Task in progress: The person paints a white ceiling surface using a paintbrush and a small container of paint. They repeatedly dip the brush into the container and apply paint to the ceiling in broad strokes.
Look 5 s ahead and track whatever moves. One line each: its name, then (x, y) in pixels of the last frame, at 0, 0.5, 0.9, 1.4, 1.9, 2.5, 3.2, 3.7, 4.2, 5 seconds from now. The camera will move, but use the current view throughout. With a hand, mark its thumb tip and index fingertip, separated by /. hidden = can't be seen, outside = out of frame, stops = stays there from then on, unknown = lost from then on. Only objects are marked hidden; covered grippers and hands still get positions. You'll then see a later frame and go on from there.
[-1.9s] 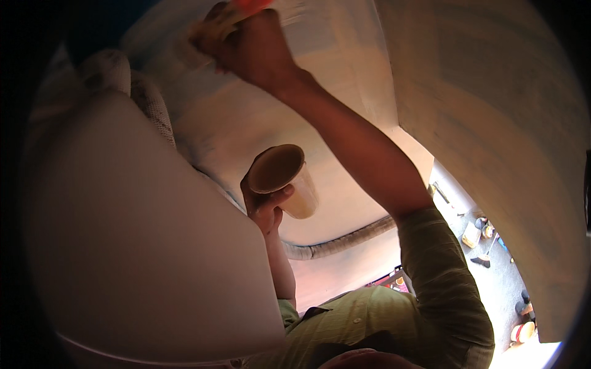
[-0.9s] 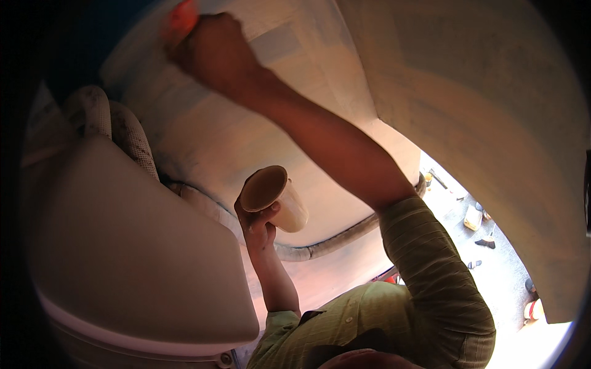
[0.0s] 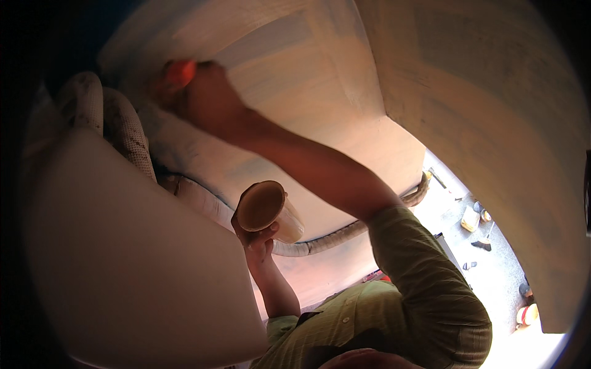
paintbrush with red-tipped wooden handle: (177, 78) (338, 13) (180, 100) (373, 26) (194, 96) (319, 50) (205, 95) (401, 66) (210, 120) (236, 131)
small plastic paint cup: (271, 213) (291, 199) (264, 226) (287, 209) (271, 226) (276, 228) (269, 245) (284, 242) (270, 253) (287, 243)
left hand: (277, 225)/(256, 192) (302, 217)/(281, 175) (271, 243)/(251, 208) (293, 226)/(276, 186) (276, 241)/(253, 210) (281, 243)/(262, 210) (276, 259)/(257, 229) (294, 257)/(270, 220) (278, 266)/(254, 237) (298, 257)/(276, 224)
right hand: (163, 93)/(171, 84) (279, 17)/(286, 12) (170, 111)/(171, 97) (341, 12)/(348, 11) (183, 106)/(182, 91) (265, 54)/(275, 48) (188, 112)/(188, 101) (314, 58)/(317, 46) (193, 126)/(189, 114) (213, 139)/(213, 127)

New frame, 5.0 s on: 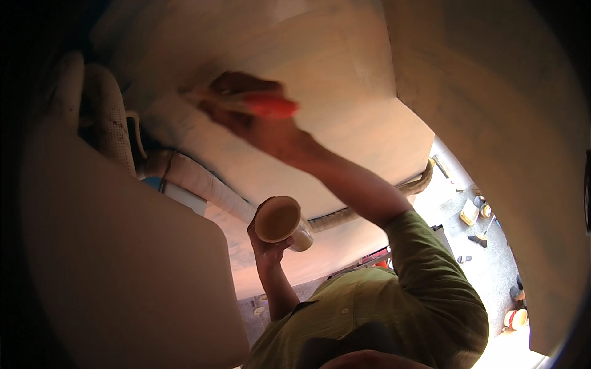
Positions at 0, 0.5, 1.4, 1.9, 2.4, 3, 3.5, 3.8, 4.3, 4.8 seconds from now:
paintbrush with red-tipped wooden handle: (235, 101) (412, 45) (399, 65) (250, 117) (336, 49) (245, 128) (421, 79) (344, 71) (180, 6) outside
small plastic paint cup: (284, 223) (282, 225) (284, 226) (284, 230) (282, 231) (288, 233) (289, 232) (297, 227) (290, 225) (302, 221)
left hand: (293, 239)/(274, 201) (290, 242)/(271, 203) (294, 243)/(278, 205) (293, 246)/(277, 209) (291, 248)/(277, 210) (298, 249)/(283, 211) (299, 249)/(285, 209) (309, 247)/(291, 204) (300, 239)/(281, 205) (312, 236)/(295, 196)
right hand: (209, 109)/(210, 97) (383, 33)/(390, 29) (371, 53)/(378, 55) (245, 107)/(236, 95) (303, 51)/(305, 48) (216, 132)/(221, 125) (397, 59)/(400, 64) (307, 65)/(318, 46) (151, 25)/(164, 17) outside

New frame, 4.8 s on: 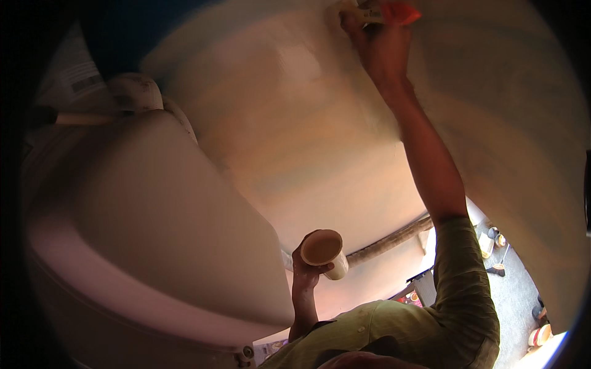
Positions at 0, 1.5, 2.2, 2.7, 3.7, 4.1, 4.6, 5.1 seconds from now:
paintbrush with red-tipped wooden handle: (368, 16) (187, 68) (306, 7) (169, 49) (342, 18) (335, 18) (328, 19) (322, 20)
small plastic paint cup: (325, 254) (314, 262) (328, 256) (324, 260) (335, 256) (332, 257) stops
left hand: (334, 266)/(319, 232) (324, 273)/(307, 244) (337, 270)/(325, 235) (333, 272)/(318, 240) (342, 271)/(333, 235) stops
right hand: (341, 13)/(351, 15) (176, 79)/(189, 76) outside (165, 58)/(180, 64) outside (364, 3)/(373, 8) (362, 14)/(372, 12) (312, 11)/(315, 9)

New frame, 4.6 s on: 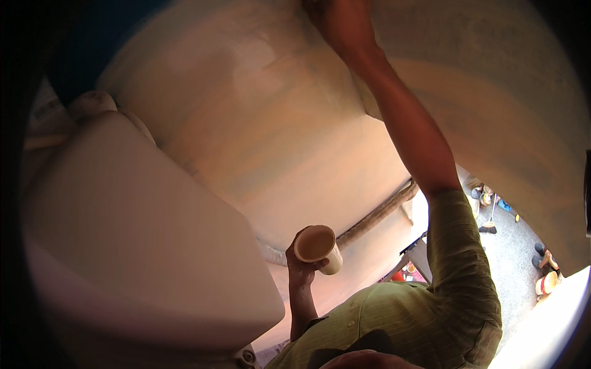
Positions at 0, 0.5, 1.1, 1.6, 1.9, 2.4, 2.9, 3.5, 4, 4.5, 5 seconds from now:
paintbrush with red-tipped wooden handle: (269, 3) (263, 5) (324, 77) (361, 132) (360, 140) (360, 151) (312, 50) outside (325, 45) (338, 95) (347, 142)
small plastic paint cup: (318, 248) (319, 249) (322, 247) (316, 252) (319, 250) (315, 256) (318, 254) (316, 253) (315, 254) (317, 257) (315, 261)
left hand: (331, 261)/(312, 227) (331, 261)/(312, 227) (334, 259)/(317, 225) (327, 263)/(309, 231) (331, 265)/(314, 229) (327, 268)/(308, 237) (331, 266)/(311, 233) (329, 266)/(309, 231) (323, 268)/(304, 237) (325, 269)/(306, 237) (328, 269)/(311, 237)
right hand: outside outside outside (355, 124)/(341, 114) outside (357, 147)/(348, 130) (313, 48)/(297, 28) outside (314, 54)/(299, 43) outside (363, 131)/(346, 124)

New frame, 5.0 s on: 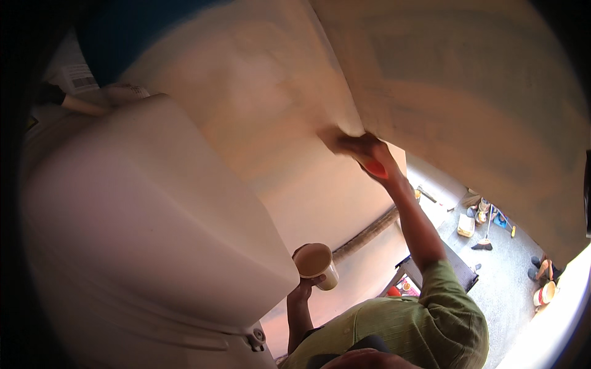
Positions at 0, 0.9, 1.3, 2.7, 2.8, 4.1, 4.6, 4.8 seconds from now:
paintbrush with red-tipped wooden handle: (353, 153) outside outside outside outside (339, 83) (371, 157) (381, 214)
small plastic paint cup: (317, 266) (317, 261) (321, 265) (322, 280) (320, 281) (318, 261) (324, 267) (327, 268)
left hand: (329, 273)/(313, 243) (311, 271)/(293, 250) (314, 268)/(294, 248) (320, 278)/(302, 256) (318, 278)/(301, 256) (325, 272)/(306, 243) (336, 278)/(316, 248) (343, 281)/(319, 250)
right hand: (368, 144)/(352, 137) outside outside outside outside (334, 76)/(327, 59) (360, 157)/(359, 147) (371, 211)/(369, 205)

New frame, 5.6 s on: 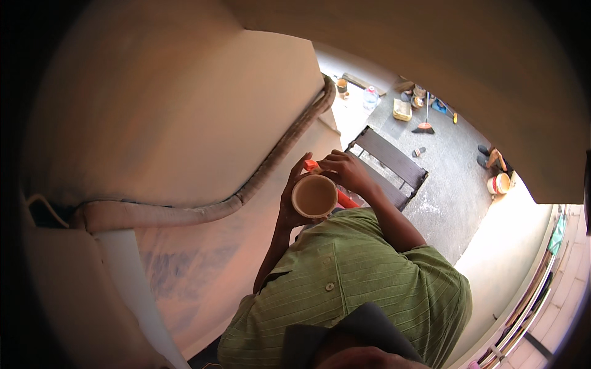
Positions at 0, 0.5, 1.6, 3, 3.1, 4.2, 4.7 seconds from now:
paintbrush with red-tipped wooden handle: (317, 168) (318, 151) (271, 157) (311, 153) (313, 154) (312, 180) (319, 184)
small plastic paint cup: (315, 196) (325, 177) (345, 164) (325, 170) (324, 170) (326, 167) (325, 159)
left hand: (330, 219)/(317, 168) (340, 202)/(327, 154) (283, 165)/(263, 145) (310, 172)/(303, 162) (310, 173)/(302, 163) (316, 186)/(309, 178) (321, 188)/(329, 170)
right hand: (322, 176)/(317, 165) (342, 165)/(340, 150) (332, 184)/(343, 150) (317, 188)/(319, 149) (317, 188)/(318, 149) (319, 186)/(325, 149) (312, 180)/(326, 143)

